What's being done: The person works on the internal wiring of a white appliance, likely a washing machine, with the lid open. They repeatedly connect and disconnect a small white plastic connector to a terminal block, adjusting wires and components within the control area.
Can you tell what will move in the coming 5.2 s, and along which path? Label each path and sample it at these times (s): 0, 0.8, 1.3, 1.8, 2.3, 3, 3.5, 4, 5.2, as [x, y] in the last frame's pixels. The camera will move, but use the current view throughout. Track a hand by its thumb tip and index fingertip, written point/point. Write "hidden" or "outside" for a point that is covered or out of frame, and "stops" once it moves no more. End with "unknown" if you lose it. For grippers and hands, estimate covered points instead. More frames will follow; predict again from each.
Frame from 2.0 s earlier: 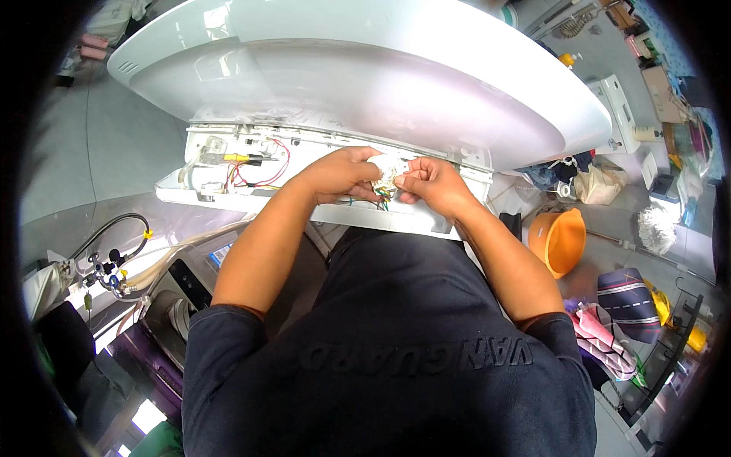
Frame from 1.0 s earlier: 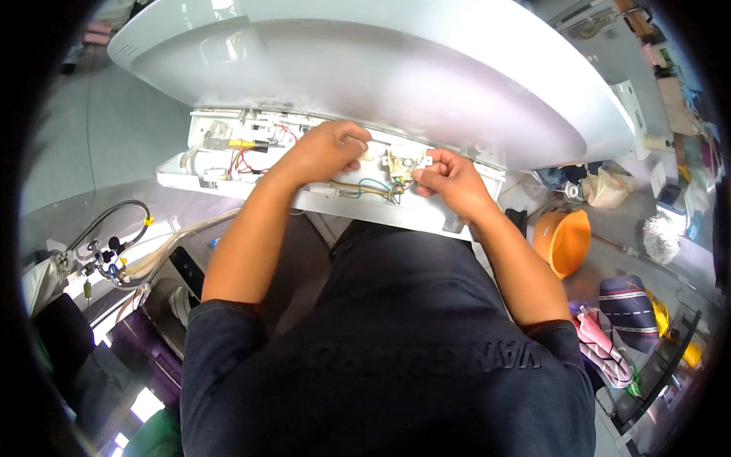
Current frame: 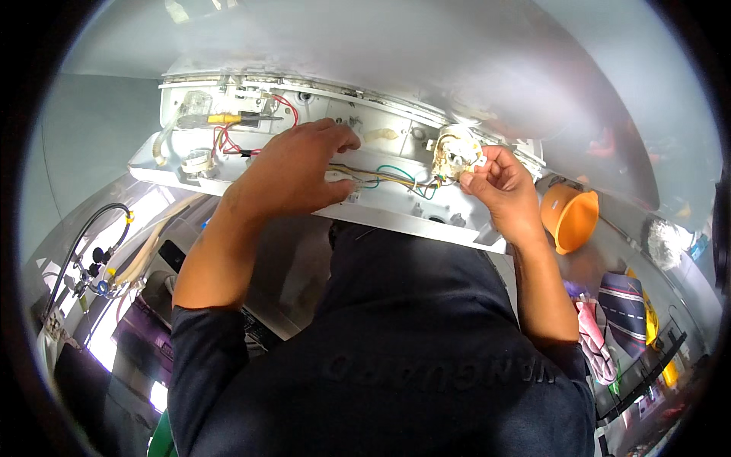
left hand: [343, 183]/[350, 144] [410, 155]/[414, 142] [431, 179]/[438, 158] [434, 167]/[430, 158] [421, 168]/[430, 152] [426, 172]/[433, 165] [428, 175]/[428, 172] [432, 171]/[438, 167] [425, 165]/[428, 161]
right hand: [463, 175]/[469, 156] [460, 169]/[460, 156] [453, 166]/[459, 153] [448, 162]/[452, 150] [446, 160]/[452, 148] [451, 161]/[452, 148] [450, 161]/[449, 148] [450, 159]/[449, 151] [439, 159]/[445, 146]

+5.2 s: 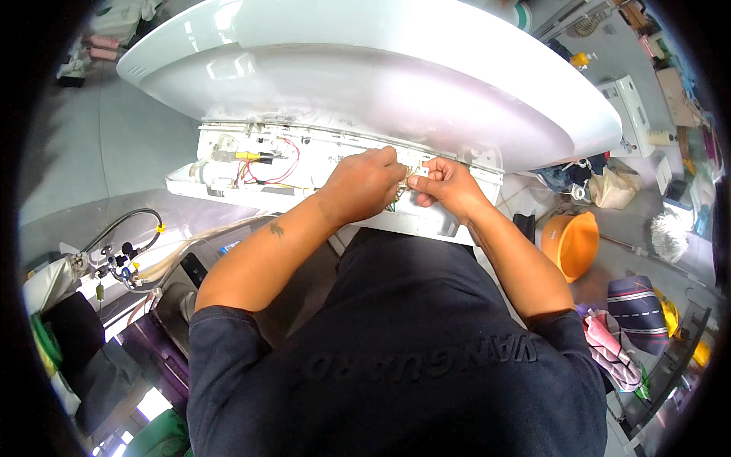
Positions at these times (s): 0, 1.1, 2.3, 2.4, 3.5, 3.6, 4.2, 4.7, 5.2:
left hand: [394, 183]/[396, 179] [398, 189]/[403, 181] [404, 167]/[400, 163] [401, 161]/[398, 157] [334, 212]/[356, 208] [335, 212]/[356, 209] [352, 219]/[345, 213] stops

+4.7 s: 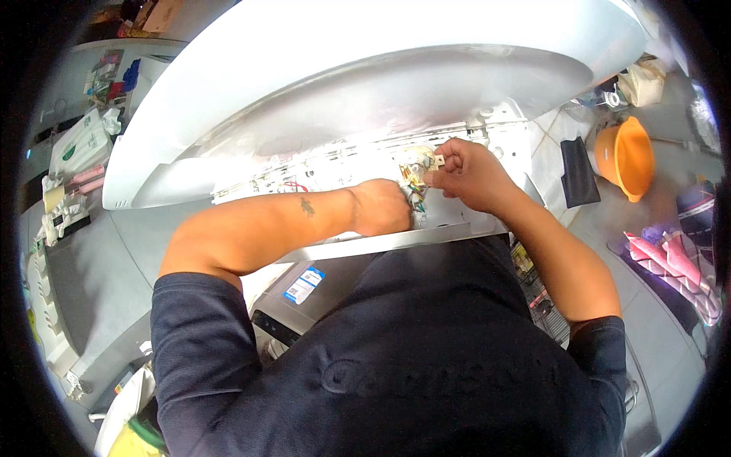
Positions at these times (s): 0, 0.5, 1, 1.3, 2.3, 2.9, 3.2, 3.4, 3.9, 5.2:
white plastic timer mechanism with wires: [417, 163] [416, 166] [420, 174] [416, 175] [415, 178] [425, 172] [440, 166] [446, 163] [440, 165] [430, 172]
left hand: [389, 228]/[384, 225] [385, 227]/[382, 226] [353, 194]/[350, 211] [363, 193]/[351, 221] [338, 226]/[333, 232] [327, 238]/[335, 234] [312, 233]/[333, 228] [324, 236]/[346, 229] [326, 245]/[349, 225] [334, 241]/[348, 225]
right hand: [427, 178]/[436, 163] [425, 179]/[438, 165] [429, 187]/[438, 171] [426, 191]/[433, 174] [425, 193]/[434, 174] [437, 187]/[445, 170] [452, 181]/[454, 164] [456, 176]/[459, 163] [450, 179]/[453, 164] [441, 189]/[450, 173]

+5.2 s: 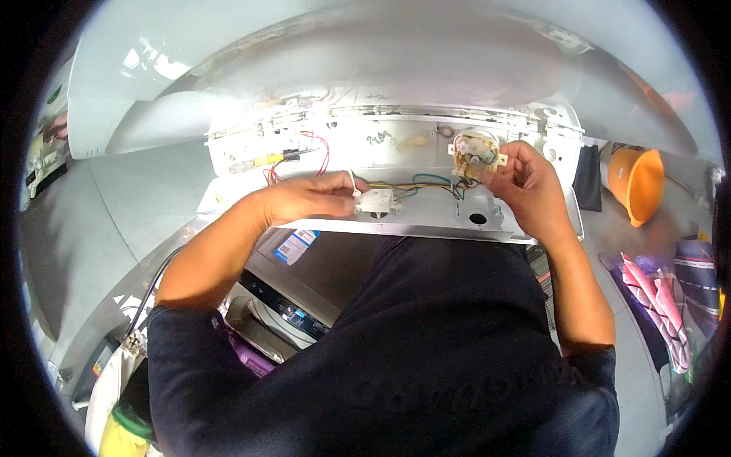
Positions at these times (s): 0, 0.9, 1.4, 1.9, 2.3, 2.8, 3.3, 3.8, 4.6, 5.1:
white plastic timer mechanism with wires: [475, 154] [475, 154] [463, 161] [450, 162] [450, 162] [448, 162] [453, 157] [446, 161] [455, 154] [459, 151]
left hand: [354, 211]/[368, 191] [349, 193]/[372, 188] [381, 178]/[365, 192] [383, 189]/[359, 203] [383, 203]/[364, 209] [376, 211]/[364, 210] [392, 201]/[393, 202] [391, 217]/[375, 214] [380, 197]/[390, 187] [411, 199]/[411, 192]
right hand: [485, 176]/[496, 161] [483, 175]/[495, 161] [477, 179]/[482, 156] [462, 184]/[465, 157] [461, 184]/[465, 156] [458, 183]/[462, 159] [463, 181]/[467, 158] [459, 183]/[464, 158] [465, 177]/[470, 153] [469, 168]/[477, 147]

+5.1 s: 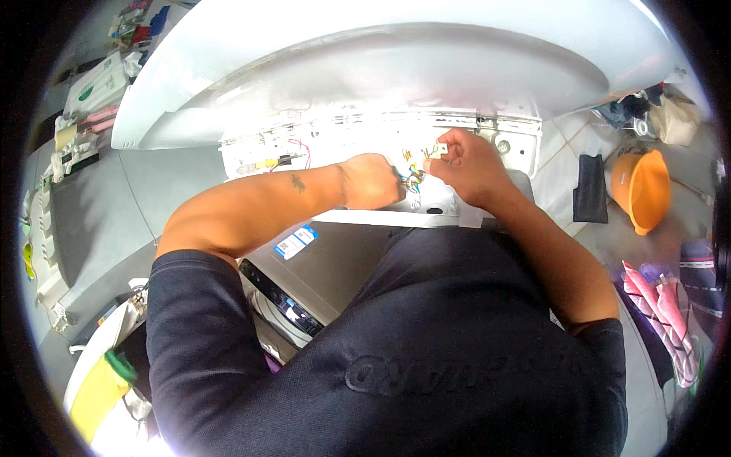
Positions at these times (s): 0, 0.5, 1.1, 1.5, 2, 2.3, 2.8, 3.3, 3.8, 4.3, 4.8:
white plastic timer mechanism with wires: [420, 151] [422, 145] [422, 147] [420, 139] [422, 134] [424, 132] [420, 132] [417, 130] [413, 138] [414, 135] [419, 136]
left hand: [383, 197]/[385, 191] [389, 196]/[384, 192] [384, 157]/[382, 155] [391, 132]/[397, 123] [389, 131]/[395, 120] [392, 131]/[399, 119] [385, 129]/[391, 120] [387, 126]/[391, 120] [384, 134]/[389, 125] [383, 133]/[389, 120] [394, 139]/[398, 127]
right hand: [428, 165]/[441, 147] [428, 158]/[440, 141] [428, 155]/[437, 143] [429, 145]/[437, 136] [435, 144]/[440, 134] [437, 142]/[443, 130] [434, 141]/[443, 130] [430, 140]/[439, 130] [424, 146]/[436, 129] stops

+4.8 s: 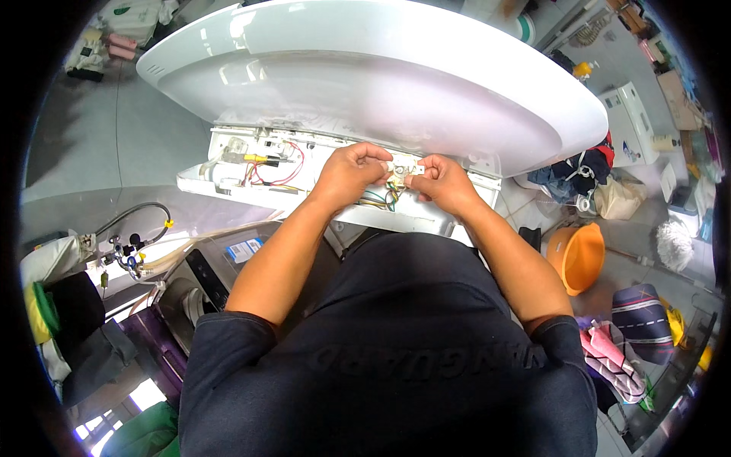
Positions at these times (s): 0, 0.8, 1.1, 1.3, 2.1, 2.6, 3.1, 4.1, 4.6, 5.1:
left hand: [384, 167]/[388, 159] [396, 171]/[395, 166] [394, 169]/[392, 165] [393, 169]/[392, 165] [395, 169]/[391, 165] [395, 167]/[398, 163] [398, 174]/[399, 165] [405, 177]/[404, 163] [385, 169]/[380, 156] [395, 179]/[393, 165]

